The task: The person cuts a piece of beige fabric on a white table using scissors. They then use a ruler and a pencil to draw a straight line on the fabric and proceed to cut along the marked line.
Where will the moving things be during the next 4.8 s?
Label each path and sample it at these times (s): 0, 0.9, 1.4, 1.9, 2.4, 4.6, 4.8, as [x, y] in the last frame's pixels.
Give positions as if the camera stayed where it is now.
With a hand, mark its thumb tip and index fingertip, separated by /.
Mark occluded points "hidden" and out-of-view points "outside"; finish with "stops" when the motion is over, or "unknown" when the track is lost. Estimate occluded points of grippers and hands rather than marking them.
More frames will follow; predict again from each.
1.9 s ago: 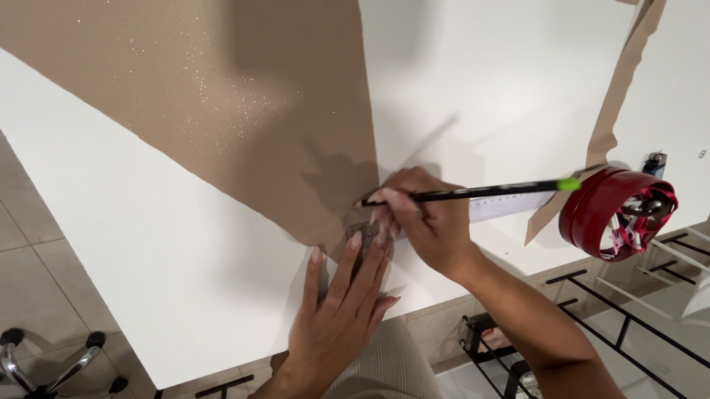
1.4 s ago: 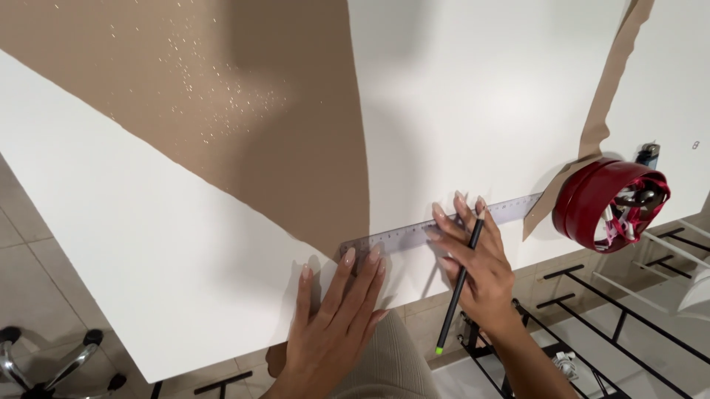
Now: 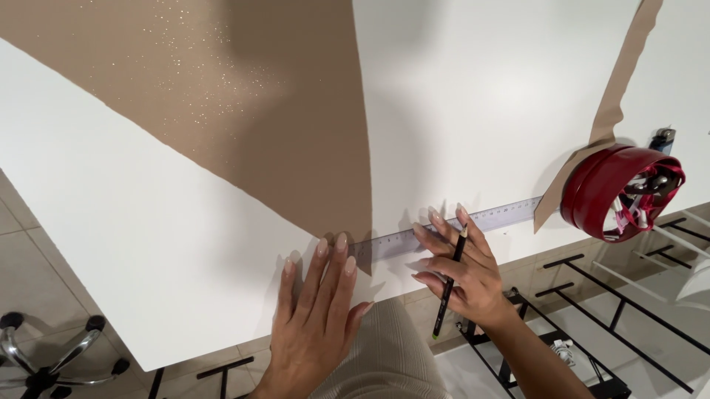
black pencil with green end: [449, 283] [434, 212] [437, 220] [479, 293] [478, 321] outside outside
clear plastic ruler: [442, 233] [458, 224] [460, 226] [456, 255] [480, 296] [597, 200] [597, 200]
left hand: [372, 301]/[350, 263] [335, 290]/[349, 261] [339, 284]/[352, 258] [370, 306]/[362, 281] [375, 370]/[391, 355] [195, 188]/[142, 137] [209, 250]/[136, 165]
right hand: [413, 277]/[426, 268] [357, 230]/[373, 243] [362, 229]/[367, 238] [447, 242]/[444, 234] [435, 293]/[445, 278] outside outside

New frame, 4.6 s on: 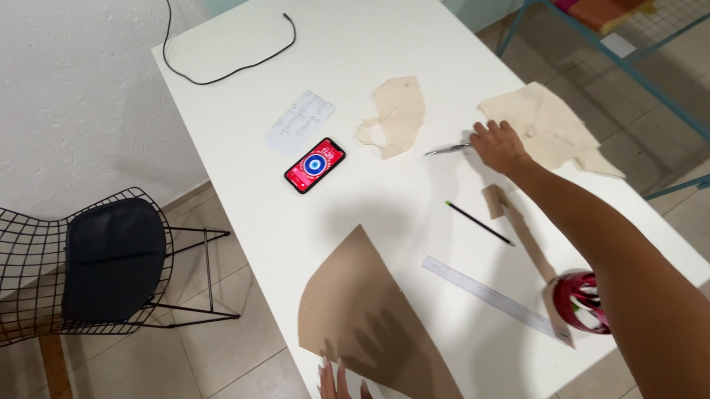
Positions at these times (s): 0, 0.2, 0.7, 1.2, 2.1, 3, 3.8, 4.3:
metal scissors: [458, 147] [483, 177] outside outside outside outside outside outside
large fan-shaped beige fabric piece: [366, 321] [366, 321] [366, 321] [366, 321] [379, 341] [382, 346] stops
left hand: [364, 384]/[341, 362] [379, 388]/[351, 363] outside outside outside stops
right hand: [482, 143]/[476, 137] [481, 179]/[489, 182] outside outside outside outside outside outside

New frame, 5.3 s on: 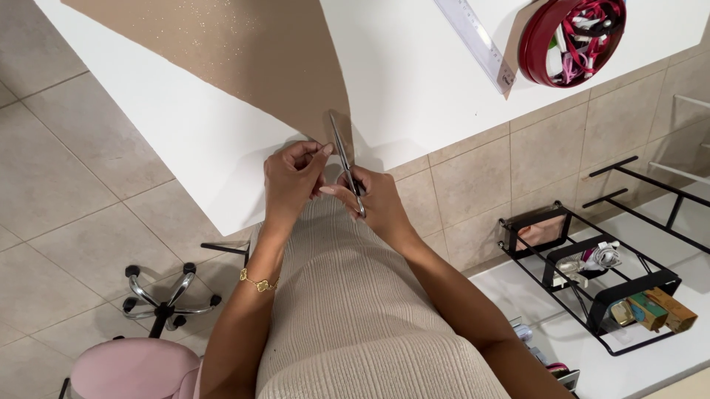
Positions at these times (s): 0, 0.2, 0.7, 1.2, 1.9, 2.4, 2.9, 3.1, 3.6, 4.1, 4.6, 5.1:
metal scissors: [347, 166] [347, 164] [346, 155] [342, 147] [338, 141] [337, 138] [335, 133] [331, 124] [329, 120] [329, 114] [324, 103] [325, 98]
large fan-shaped beige fabric piece: [250, 50] [250, 50] [249, 51] [242, 47] [207, 16] [201, 3] outside outside [197, 0] outside outside outside
left hand: [327, 152]/[330, 158] [327, 151]/[328, 159] [326, 151]/[329, 159] [325, 156]/[329, 158] [307, 166]/[313, 157] [336, 177]/[341, 148] [337, 177]/[343, 152] [337, 177]/[341, 152] [338, 178]/[342, 158] [339, 178]/[338, 160] [339, 180]/[339, 163] [335, 184]/[339, 166]
right hand: [322, 187]/[338, 197] [322, 187]/[339, 197] [321, 180]/[338, 190] [317, 171]/[334, 182] [318, 165]/[333, 178] [314, 163]/[329, 175] [313, 159]/[327, 170] [305, 147]/[321, 162] [304, 143]/[318, 156] [305, 136]/[319, 150] [298, 129]/[321, 144] [299, 121]/[322, 136]

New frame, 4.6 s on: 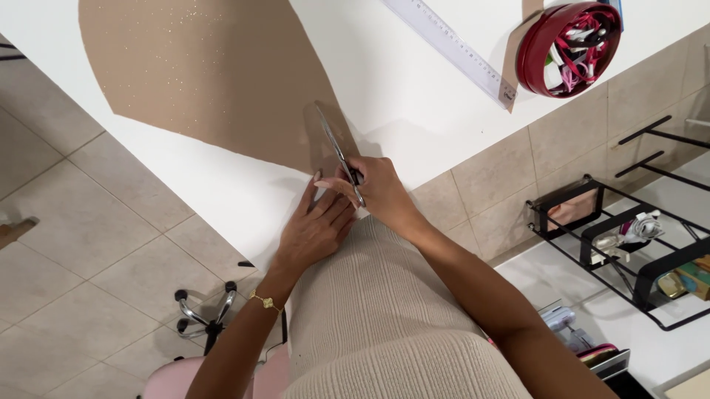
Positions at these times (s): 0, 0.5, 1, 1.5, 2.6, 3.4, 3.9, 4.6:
metal scissors: [339, 154] [339, 150] [335, 141] [329, 133] [321, 115] [321, 103] [317, 103] [306, 83]
large fan-shaped beige fabric piece: [216, 78] [215, 72] [215, 70] [218, 72] [222, 68] [218, 49] [216, 51] [213, 43]
left hand: [361, 214]/[359, 198] [358, 216]/[359, 199] [357, 215]/[365, 194] [356, 216]/[366, 194] [353, 214]/[367, 194] [349, 192]/[360, 170] stops
right hand: [319, 182]/[341, 190] [319, 175]/[341, 184] [312, 168]/[335, 175] [306, 161]/[329, 165] [294, 148]/[325, 153] [296, 128]/[323, 137] [291, 130]/[321, 141] [281, 118]/[309, 126]

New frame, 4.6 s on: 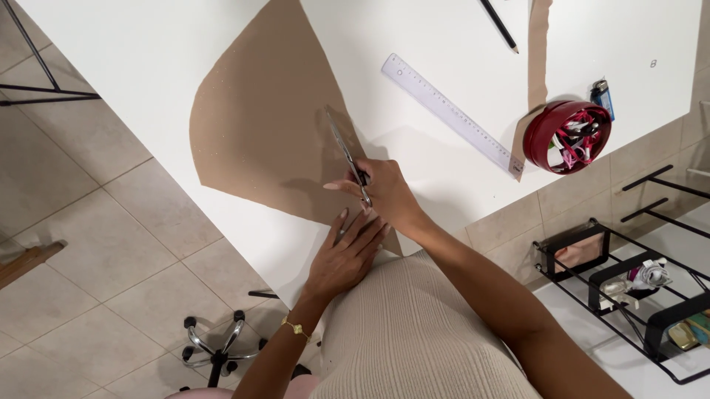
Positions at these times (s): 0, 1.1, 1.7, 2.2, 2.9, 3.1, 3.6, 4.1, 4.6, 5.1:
metal scissors: [349, 157] [344, 145] [340, 140] [335, 132] [331, 118] [329, 111] [326, 104] [322, 98] [319, 90] [311, 76]
left hand: [379, 246]/[388, 227] [372, 228]/[380, 210] stops
right hand: [328, 185]/[349, 191] [321, 169]/[346, 176] [319, 167]/[343, 175] [312, 160]/[338, 168] [310, 147]/[339, 157] [306, 140]/[335, 149] [302, 131]/[330, 142] [300, 123]/[325, 136] [293, 115]/[322, 127] [288, 106]/[319, 120]

